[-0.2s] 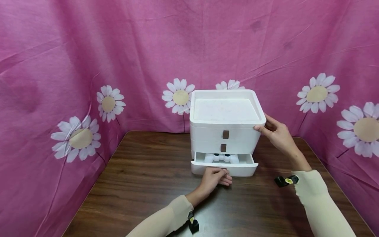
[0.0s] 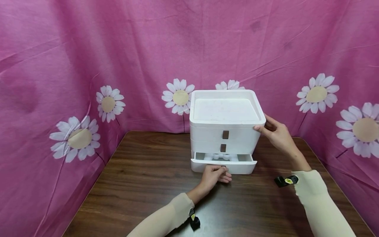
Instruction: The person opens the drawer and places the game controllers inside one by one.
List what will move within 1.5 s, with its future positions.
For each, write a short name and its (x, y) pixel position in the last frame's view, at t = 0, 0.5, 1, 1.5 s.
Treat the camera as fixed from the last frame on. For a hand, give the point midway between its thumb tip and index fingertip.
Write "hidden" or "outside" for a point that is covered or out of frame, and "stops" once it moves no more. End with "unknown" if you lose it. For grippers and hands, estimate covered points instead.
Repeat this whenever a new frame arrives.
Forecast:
white plastic drawer: (224, 167) (223, 163) (222, 159) (222, 158)
left hand: (233, 172) (232, 167) (231, 161) (231, 160)

